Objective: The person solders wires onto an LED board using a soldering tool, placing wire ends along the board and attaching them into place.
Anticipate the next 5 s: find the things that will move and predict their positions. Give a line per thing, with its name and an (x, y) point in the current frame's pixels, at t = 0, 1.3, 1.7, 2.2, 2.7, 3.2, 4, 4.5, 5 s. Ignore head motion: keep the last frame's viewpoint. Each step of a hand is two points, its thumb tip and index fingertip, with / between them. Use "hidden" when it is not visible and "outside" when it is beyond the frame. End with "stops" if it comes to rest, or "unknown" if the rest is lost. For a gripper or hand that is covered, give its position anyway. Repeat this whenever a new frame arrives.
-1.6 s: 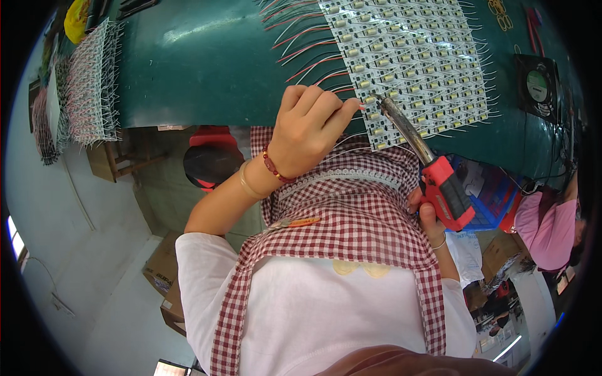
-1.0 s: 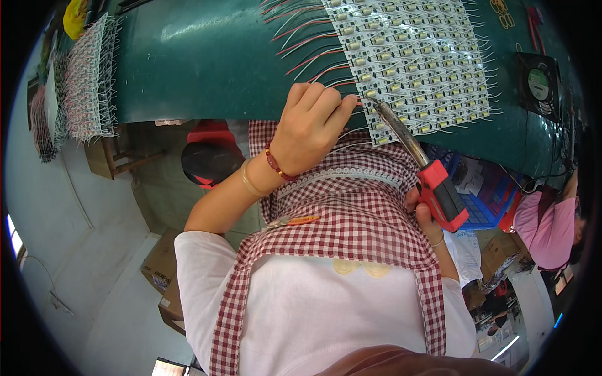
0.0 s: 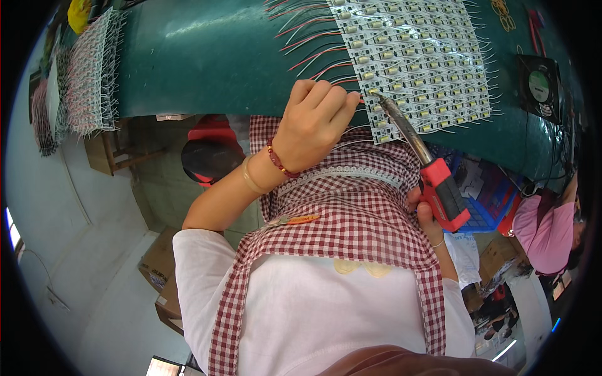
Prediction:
red soldering gun: (434, 175) (426, 180) (433, 181) (439, 180) (439, 188) (430, 184) (438, 187) stops
small bunch of red wires: (361, 99) (365, 117) (366, 116) (364, 115) (371, 126) (367, 121) (371, 129) hidden hidden
left hand: (346, 109)/(353, 95) (343, 127)/(362, 110) (344, 124)/(361, 110) (346, 124)/(361, 110) (350, 130)/(364, 121) (351, 126)/(362, 118) (355, 131)/(367, 128) (353, 132)/(365, 126) (354, 141)/(366, 132)
right hand: (410, 204)/(412, 196) (411, 209)/(410, 206) (415, 209)/(413, 205) (419, 213)/(415, 199) (420, 217)/(417, 208) (413, 211)/(412, 207) (419, 216)/(417, 210) (416, 215)/(415, 213) (419, 218)/(418, 206)

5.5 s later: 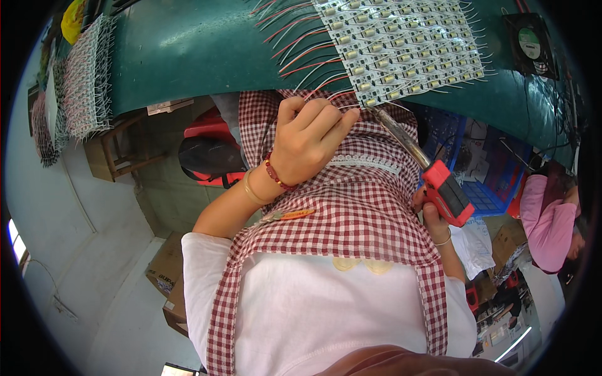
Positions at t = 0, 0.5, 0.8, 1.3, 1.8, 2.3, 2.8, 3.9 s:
red soldering gun: (435, 175) (435, 174) (431, 173) (448, 173) (498, 139) (524, 111) (520, 32) (508, 32)
white LED board panel: (401, 29) (401, 29) (401, 29) (401, 29) (401, 29) (401, 29) outside (364, 5)
small bunch of red wires: hidden hidden hidden hidden (255, 53) outside hidden hidden
left hand: (336, 124)/(355, 112) (335, 119)/(352, 108) (335, 118)/(352, 109) (336, 116)/(352, 109) (249, 56)/(244, 52) outside outside outside
right hand: (420, 205)/(416, 200) (422, 204)/(417, 200) (419, 202)/(416, 197) (435, 205)/(430, 173) (489, 162)/(469, 129) (517, 134)/(493, 97) (516, 50)/(495, 27) (501, 45)/(481, 26)

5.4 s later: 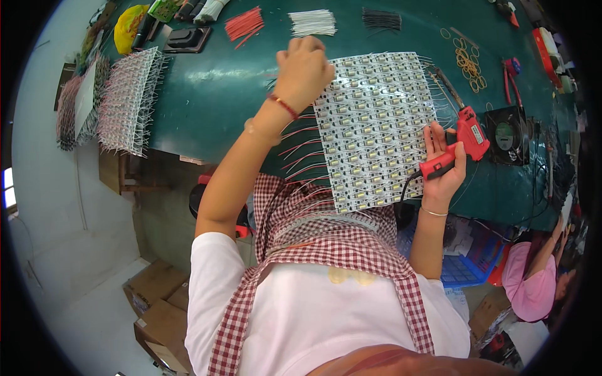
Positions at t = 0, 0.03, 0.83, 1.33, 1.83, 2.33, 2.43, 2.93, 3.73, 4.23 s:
left hand: (330, 74)/(324, 74) (324, 74)/(319, 75) (329, 88)/(320, 87) (304, 85)/(293, 89) (323, 83)/(312, 80) (343, 99)/(337, 88) (354, 107)/(347, 99) (349, 104)/(344, 101) (335, 103)/(327, 97) (312, 111)/(309, 104)

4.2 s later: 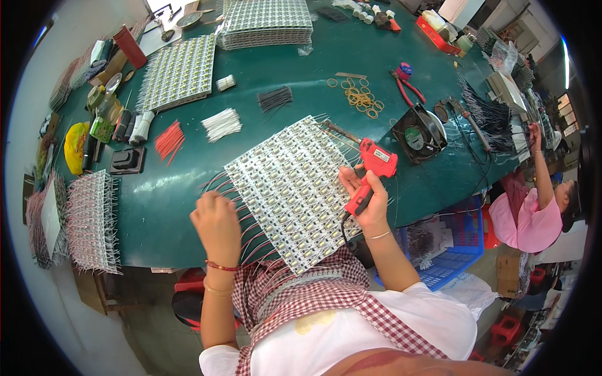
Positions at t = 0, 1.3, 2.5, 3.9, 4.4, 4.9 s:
left hand: (232, 207)/(227, 202) (281, 235)/(269, 205) (250, 188)/(246, 184) (251, 202)/(247, 206) (238, 208)/(229, 210) (280, 201)/(271, 199)
right hand: (369, 172)/(361, 168) (366, 165)/(356, 162) (378, 164)/(365, 159) (371, 168)/(361, 164) stops

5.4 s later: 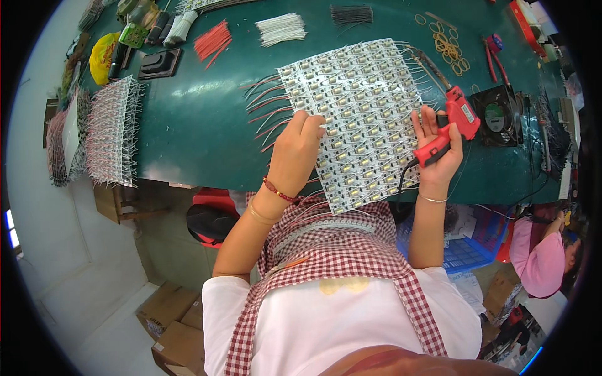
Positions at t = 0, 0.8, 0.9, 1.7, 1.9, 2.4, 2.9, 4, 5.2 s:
left hand: (320, 130)/(320, 123) (343, 132)/(339, 127) (341, 131)/(337, 129) (315, 140)/(308, 142) (349, 146)/(342, 145) (322, 156)/(315, 157) (323, 165)/(317, 168) (348, 182)/(342, 182) (346, 198)/(341, 201)

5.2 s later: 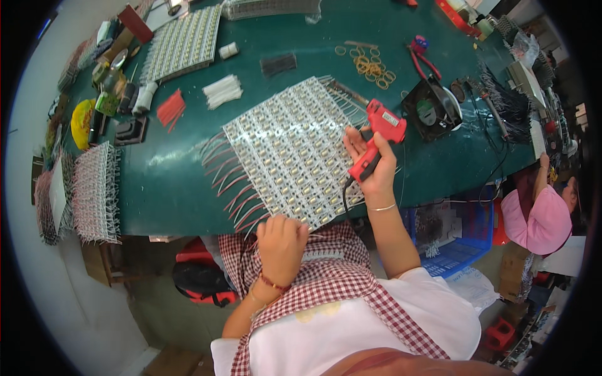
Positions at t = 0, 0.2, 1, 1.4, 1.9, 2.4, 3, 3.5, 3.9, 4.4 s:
red soldering gun: (385, 122) (385, 121) (383, 121) (383, 118) (379, 117) (374, 112) (370, 111) (371, 108) (374, 112) (371, 114)
left hand: (303, 226)/(298, 230) (285, 236)/(280, 241) (288, 242)/(283, 246) (189, 342)/(164, 335) outside (204, 336)/(181, 337) (176, 270)/(163, 261) (151, 245)/(145, 236) (265, 166)/(253, 135) (256, 172)/(249, 144)
right hand: (377, 134)/(368, 130) (378, 133)/(367, 129) (374, 131)/(366, 128) (373, 128)/(364, 124) (368, 127)/(360, 123) (361, 123)/(353, 122) (357, 120)/(351, 118) (360, 118)/(352, 115) (360, 122)/(351, 120) (359, 124)/(350, 122)

